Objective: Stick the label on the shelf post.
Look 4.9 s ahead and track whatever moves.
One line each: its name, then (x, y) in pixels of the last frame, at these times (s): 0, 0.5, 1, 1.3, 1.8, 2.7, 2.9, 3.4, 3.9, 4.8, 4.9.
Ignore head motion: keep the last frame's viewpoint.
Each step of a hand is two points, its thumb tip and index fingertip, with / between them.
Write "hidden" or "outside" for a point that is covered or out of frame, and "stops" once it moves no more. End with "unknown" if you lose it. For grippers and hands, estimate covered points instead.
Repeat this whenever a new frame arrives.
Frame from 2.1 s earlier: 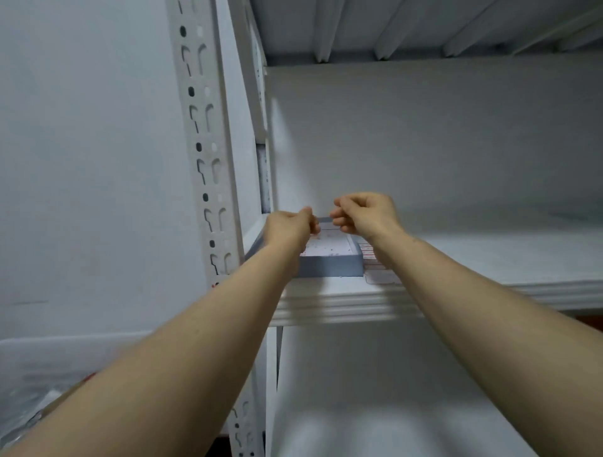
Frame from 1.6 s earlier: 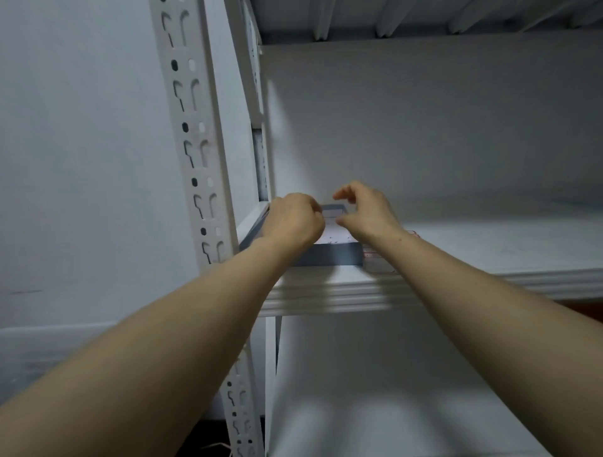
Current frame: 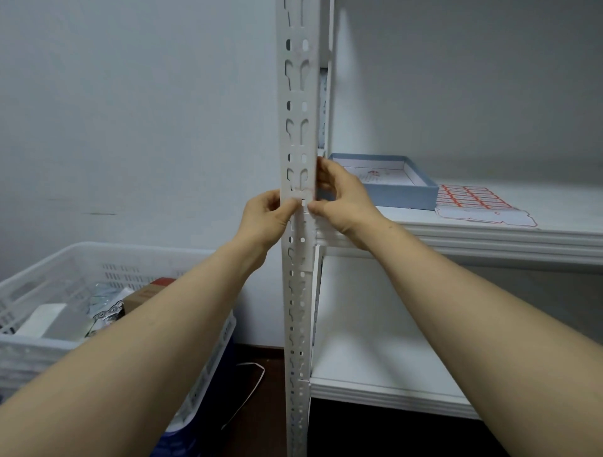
left hand: (298, 202)/(303, 201) (295, 202)/(307, 195) (297, 204)/(308, 196) (299, 204)/(306, 197) (300, 204)/(298, 214) (297, 201)/(295, 214) (290, 205)/(287, 220) (291, 204)/(283, 197) (290, 204)/(288, 201) (289, 209)/(286, 207) (286, 209)/(285, 207)

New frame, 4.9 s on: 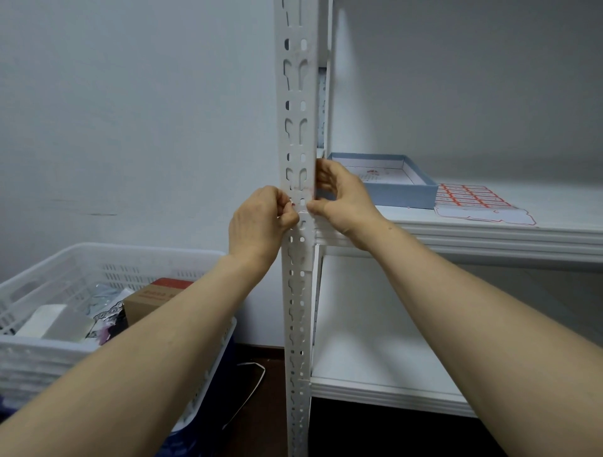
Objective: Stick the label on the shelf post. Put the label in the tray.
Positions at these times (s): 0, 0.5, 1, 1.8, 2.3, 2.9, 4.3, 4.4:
left hand: (286, 209)/(285, 206) (286, 206)/(285, 204) (355, 169)/(363, 187) (389, 149)/(383, 163) (383, 157)/(376, 158) (335, 186)/(314, 137) (289, 200)/(301, 202) (289, 201)/(301, 199)
right hand: (308, 207)/(311, 164) (308, 206)/(311, 164) (384, 163)/(371, 146) (418, 153)/(398, 137) (407, 150)/(396, 140) (348, 168)/(336, 147) (303, 165)/(305, 153) (303, 165)/(306, 153)

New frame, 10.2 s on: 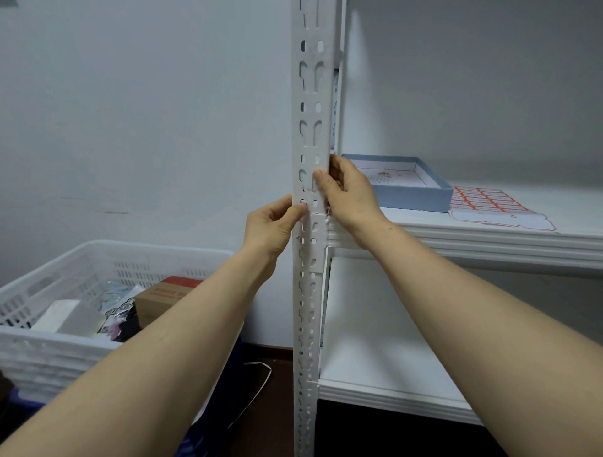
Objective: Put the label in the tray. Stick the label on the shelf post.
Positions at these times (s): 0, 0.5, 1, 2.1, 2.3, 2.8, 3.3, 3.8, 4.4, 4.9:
small red and white label: (304, 204) (319, 186) (399, 148) hidden hidden hidden hidden hidden hidden hidden
left hand: (305, 206)/(308, 193) (308, 189)/(321, 189) (386, 150)/(407, 151) (414, 141)/(404, 133) (366, 166)/(378, 148) (304, 150)/(318, 168) (299, 154)/(312, 167) (298, 153)/(310, 168) (300, 155)/(312, 169) (373, 139)/(387, 131)
right hand: (316, 171)/(316, 158) (352, 178)/(354, 160) (445, 134)/(431, 131) (422, 137)/(419, 127) (387, 160)/(382, 155) (304, 211)/(324, 164) (300, 206)/(320, 174) (305, 207)/(316, 176) (361, 175)/(353, 176) (434, 153)/(417, 153)

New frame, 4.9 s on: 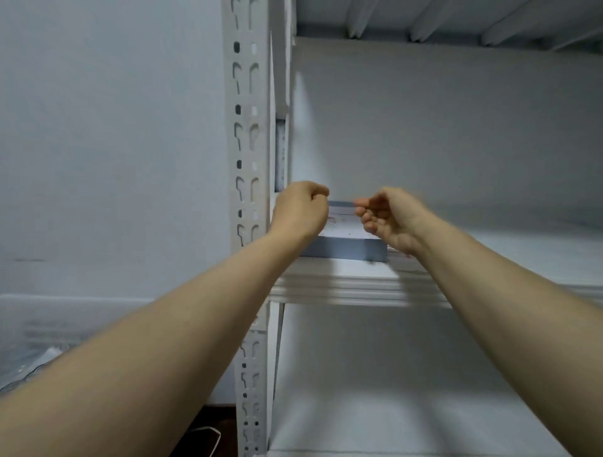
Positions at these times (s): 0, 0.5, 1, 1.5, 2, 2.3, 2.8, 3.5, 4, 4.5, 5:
left hand: (312, 194)/(326, 186) (330, 200)/(336, 213) (273, 172)/(270, 154) (240, 176)/(255, 206) (240, 177)/(261, 205) (240, 178)/(260, 204) (276, 199)/(261, 159) (318, 199)/(324, 190) (338, 193)/(339, 190) (343, 207)/(346, 208) (322, 200)/(335, 179)
right hand: (370, 207)/(355, 207) (361, 208)/(348, 215) (332, 193)/(334, 183) (261, 268)/(263, 223) (250, 262)/(259, 222) (259, 264)/(261, 223) (326, 202)/(327, 210) (354, 209)/(347, 202) (373, 170)/(343, 195) (345, 193)/(346, 201) (334, 201)/(328, 208)

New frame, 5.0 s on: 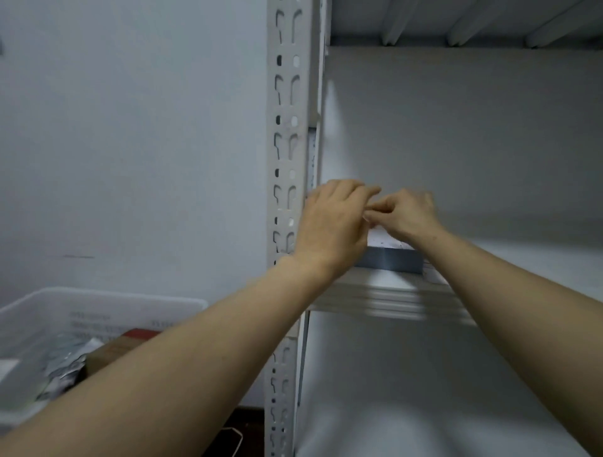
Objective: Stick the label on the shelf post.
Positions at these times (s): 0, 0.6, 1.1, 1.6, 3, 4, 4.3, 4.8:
left hand: (357, 210)/(371, 188) (280, 258)/(270, 240) (284, 267)/(287, 265) (284, 264)/(287, 266) (292, 260)/(291, 266) (298, 265)/(287, 259) (294, 262)/(290, 261) (282, 272)/(290, 267)
right hand: (367, 210)/(360, 217) (308, 230)/(293, 235) (304, 214)/(284, 220) (303, 216)/(285, 225) (301, 221)/(286, 226) (302, 224)/(291, 225) stops

